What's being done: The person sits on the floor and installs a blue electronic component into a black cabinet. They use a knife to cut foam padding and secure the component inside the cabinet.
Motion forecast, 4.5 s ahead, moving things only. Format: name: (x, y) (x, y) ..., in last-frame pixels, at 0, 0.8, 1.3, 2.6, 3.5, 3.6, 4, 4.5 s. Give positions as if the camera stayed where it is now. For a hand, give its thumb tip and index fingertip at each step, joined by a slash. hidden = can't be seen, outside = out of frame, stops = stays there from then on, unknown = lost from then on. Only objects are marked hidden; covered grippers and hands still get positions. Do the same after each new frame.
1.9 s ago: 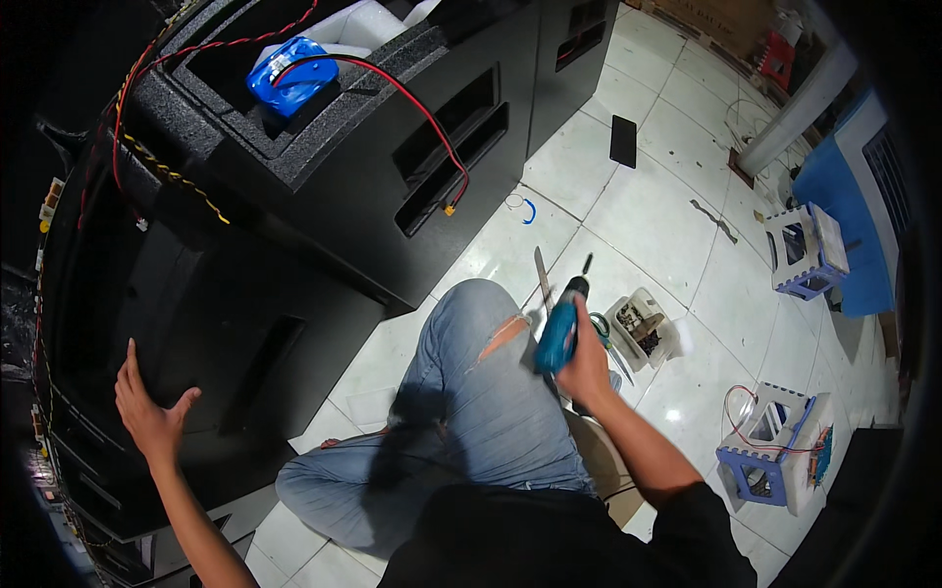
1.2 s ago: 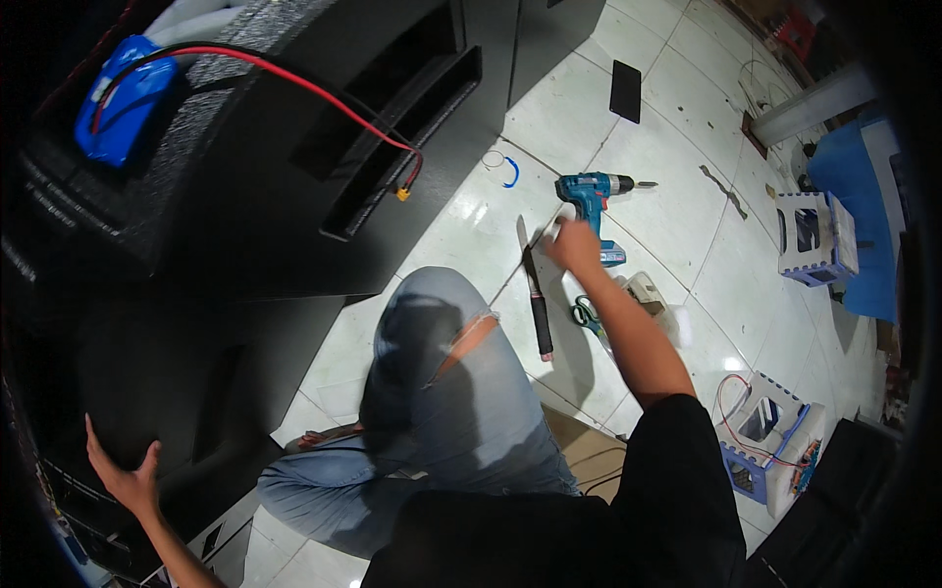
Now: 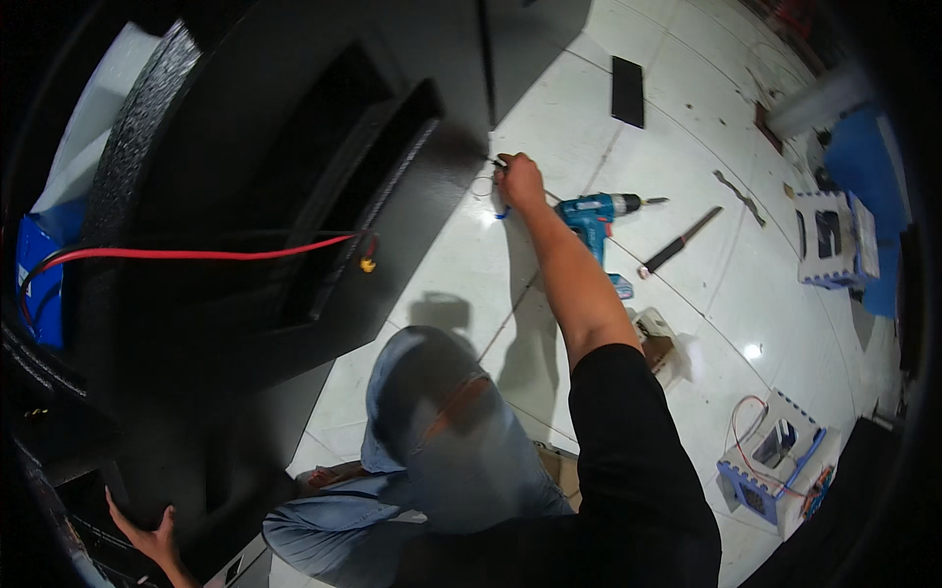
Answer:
small plastic tub of screws: (655, 345) (655, 345) (655, 345) (642, 338) (699, 308) stops
small screw: (496, 162) (560, 223) hidden hidden hidden hidden hidden hidden
left hand: (160, 503)/(106, 490) (162, 505)/(110, 491) (152, 482)/(104, 467) (155, 485)/(105, 471) (161, 501)/(107, 481) (163, 496)/(108, 477) (178, 497)/(113, 481) (176, 501)/(111, 480)
right hand: (498, 171)/(500, 161) (576, 226)/(562, 213) (667, 333)/(661, 332) (662, 323)/(673, 306) (580, 361)/(605, 327) (581, 367)/(598, 329) (580, 367)/(585, 327) (585, 368)/(586, 323)

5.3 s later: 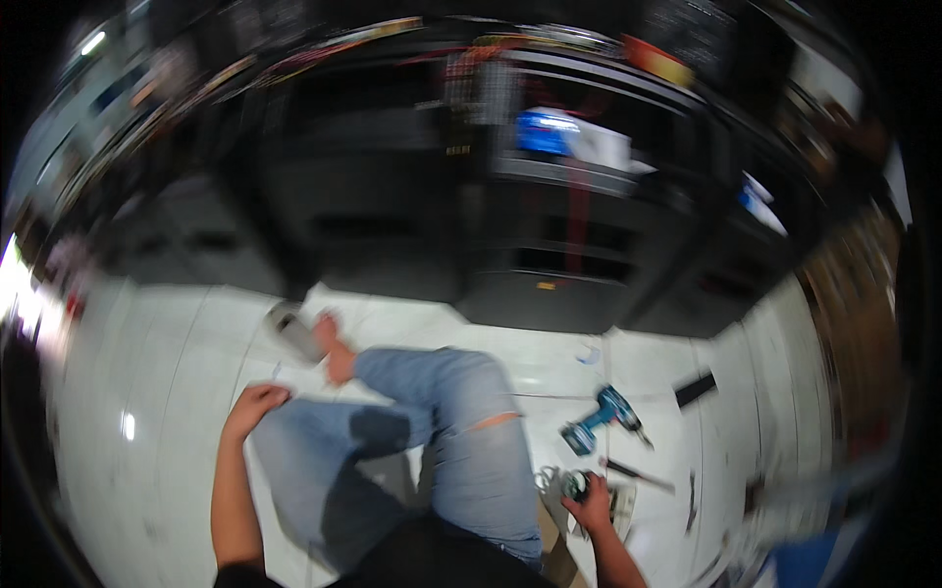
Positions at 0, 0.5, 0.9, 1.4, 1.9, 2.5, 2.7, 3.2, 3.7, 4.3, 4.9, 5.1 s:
green-handled scissors: (575, 487) hidden hidden hidden hidden (631, 519) (630, 519) (629, 518) (623, 525) (649, 540) stops
small plastic tub of screws: (615, 512) (615, 512) (615, 512) (615, 512) (615, 512) (615, 512) (615, 512) (615, 512) (615, 512) (608, 501) (685, 456) (693, 455)
left hand: (283, 397)/(287, 396) (275, 470)/(304, 459) (267, 480)/(293, 471) (255, 430)/(245, 412) (254, 448)/(242, 428) (253, 441)/(240, 420) (250, 442)/(238, 422) (269, 447)/(253, 423) (302, 455)/(281, 422) (356, 407)/(337, 376) (358, 423)/(337, 393) (367, 437)/(345, 405)
right hand: (560, 501)/(584, 474) (639, 491)/(653, 473) (611, 496)/(622, 490) (595, 469)/(605, 458) (620, 510)/(639, 500) (615, 520)/(641, 517) (613, 519)/(643, 515) (616, 516)/(642, 514) (608, 528)/(632, 513) (602, 512)/(610, 512) (666, 464)/(678, 461) (585, 452)/(596, 430)

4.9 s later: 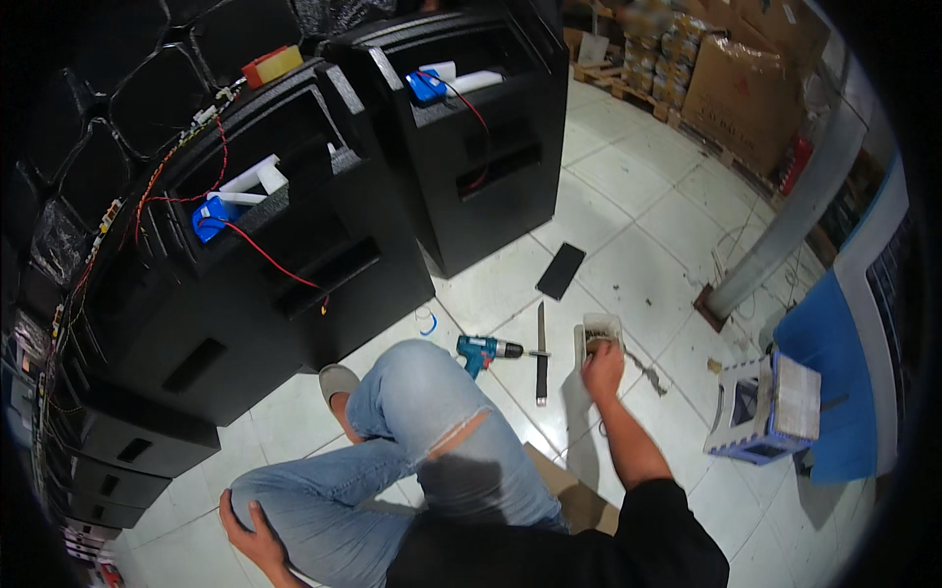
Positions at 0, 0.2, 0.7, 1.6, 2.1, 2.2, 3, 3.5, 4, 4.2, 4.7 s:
teal cordless drill: (480, 351) (480, 351) (511, 327) (551, 307) (536, 304) (540, 303) (555, 309) stops
long knife with black handle: (542, 354) (542, 354) (542, 354) (542, 354) (542, 354) (542, 354) (570, 326) (582, 314) (593, 333) (613, 340) (437, 236)
blue battery pack with red lead: (213, 218) (213, 218) (213, 218) (213, 218) (223, 213) (227, 206) (252, 197) (228, 207) (240, 211) (253, 189) (244, 194)
left hand: (250, 505)/(227, 492) (262, 511)/(236, 498) (294, 502)/(256, 483) (259, 305)/(239, 290) (239, 217)/(205, 203) (237, 214)/(210, 186) (231, 199)/(230, 179) (210, 199)/(215, 190) (227, 202)/(228, 195) (252, 192)/(244, 171) (246, 190)/(234, 180)
right hand: (591, 357)/(601, 346) (499, 402)/(496, 376) (512, 379)/(513, 367) (548, 313)/(551, 305) (510, 319)/(516, 305) (514, 320)/(519, 306) (544, 336)/(550, 331) (577, 332)/(586, 333) (598, 352)/(604, 349) (609, 359)/(625, 341) (447, 290)/(452, 292)

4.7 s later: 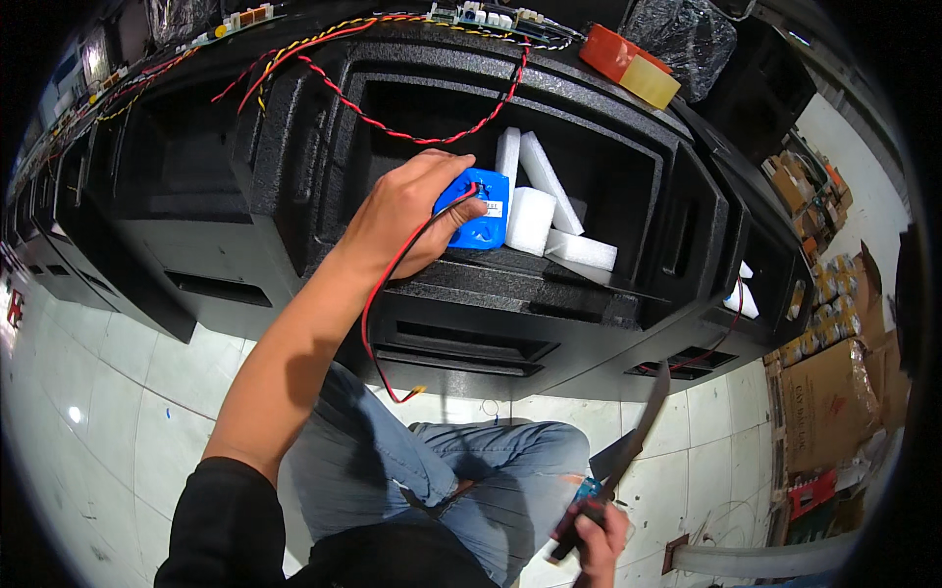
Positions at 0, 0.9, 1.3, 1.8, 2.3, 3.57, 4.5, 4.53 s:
long knife with black handle: (618, 470) (490, 246) (502, 211) (493, 224) (485, 250) (614, 193) (552, 178) (553, 176)
left hand: (481, 206)/(470, 160) (477, 167)/(463, 165) (470, 157)/(460, 169) (469, 151)/(461, 168) (472, 152)/(462, 169) (485, 169)/(472, 164) (491, 232)/(482, 179) (492, 232)/(482, 179)
right hand: (581, 523)/(574, 509) (446, 282)/(448, 297) (454, 236)/(457, 266) (445, 257)/(445, 282) (431, 282)/(436, 309) (685, 209)/(688, 166) (579, 198)/(588, 167) (579, 195)/(588, 164)

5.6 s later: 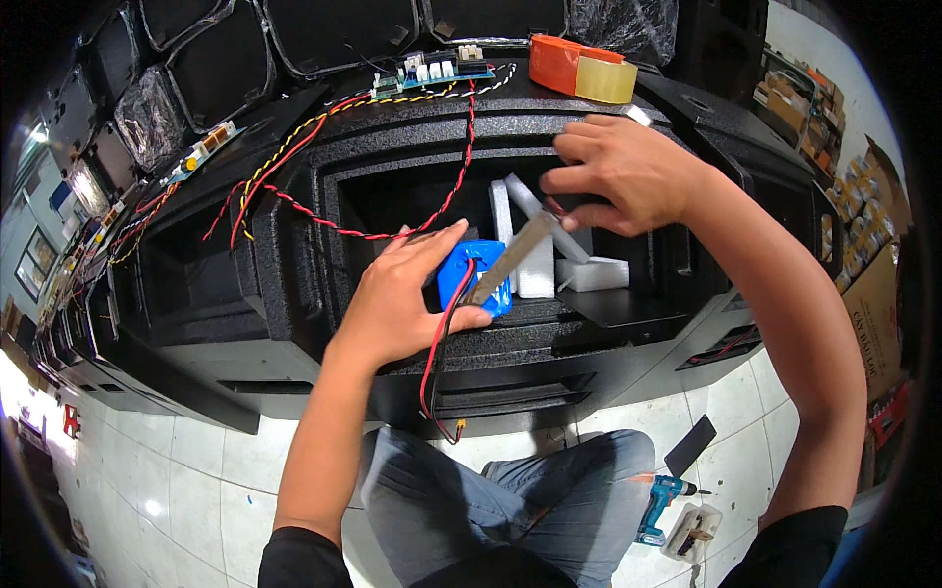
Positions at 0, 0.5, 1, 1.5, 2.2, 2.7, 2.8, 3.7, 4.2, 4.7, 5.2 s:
long knife with black handle: (536, 232) (740, 358) (665, 523) (651, 497) (649, 501) (654, 497) (656, 497) (682, 485) (690, 471) (667, 358) (527, 429)
blue battery pack with red lead: (475, 278) (479, 272) (429, 262) (455, 272) (464, 274) (474, 275) (477, 276) (478, 275) (478, 273) (489, 272) (489, 273)
left hand: (482, 303)/(465, 230) (470, 261)/(450, 233) (411, 229)/(395, 227) (435, 235)/(423, 236) (457, 249)/(438, 234) (451, 239)/(442, 236) (447, 235)/(438, 235) (449, 252)/(442, 253) (464, 260)/(446, 238) (483, 264)/(467, 233) (467, 243)/(466, 234)
right hand: (578, 222)/(571, 190) (764, 399)/(791, 361) (652, 548)/(659, 544) (644, 521)/(646, 520) (640, 524)/(642, 523) (645, 518)/(647, 516) (648, 517)/(649, 516) (670, 512)/(670, 506) (677, 509)/(667, 490) (686, 453)/(698, 417) (529, 471)/(486, 469)

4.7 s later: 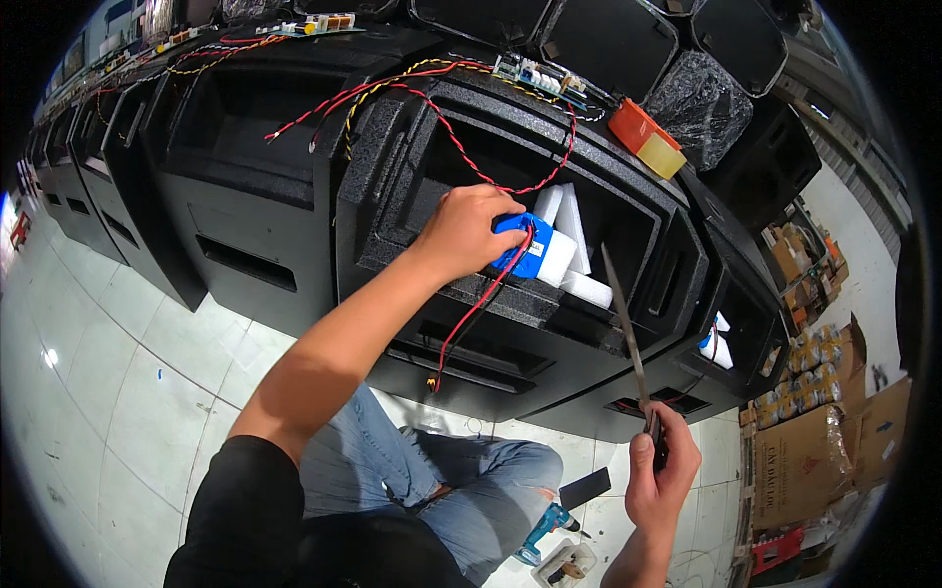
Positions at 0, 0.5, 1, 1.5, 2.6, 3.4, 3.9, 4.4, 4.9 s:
long knife with black handle: (634, 357) (504, 376) (466, 276) (468, 269) (481, 266) (512, 273) (522, 291) (490, 280) (490, 274)
left hand: (522, 235)/(520, 208) (518, 215)/(517, 209) (506, 209)/(500, 205) (503, 207)/(498, 204) (504, 201)/(497, 200) (501, 206)/(496, 203) (500, 208)/(497, 205) (495, 216)/(489, 215) (495, 218)/(489, 217)
right hand: (631, 433)/(642, 415) (496, 411)/(454, 401) (439, 297)/(414, 299) (430, 287)/(417, 295) (450, 272)/(437, 292) (490, 292)/(482, 319) (500, 311)/(492, 334) (465, 295)/(452, 314) (463, 286)/(448, 310)

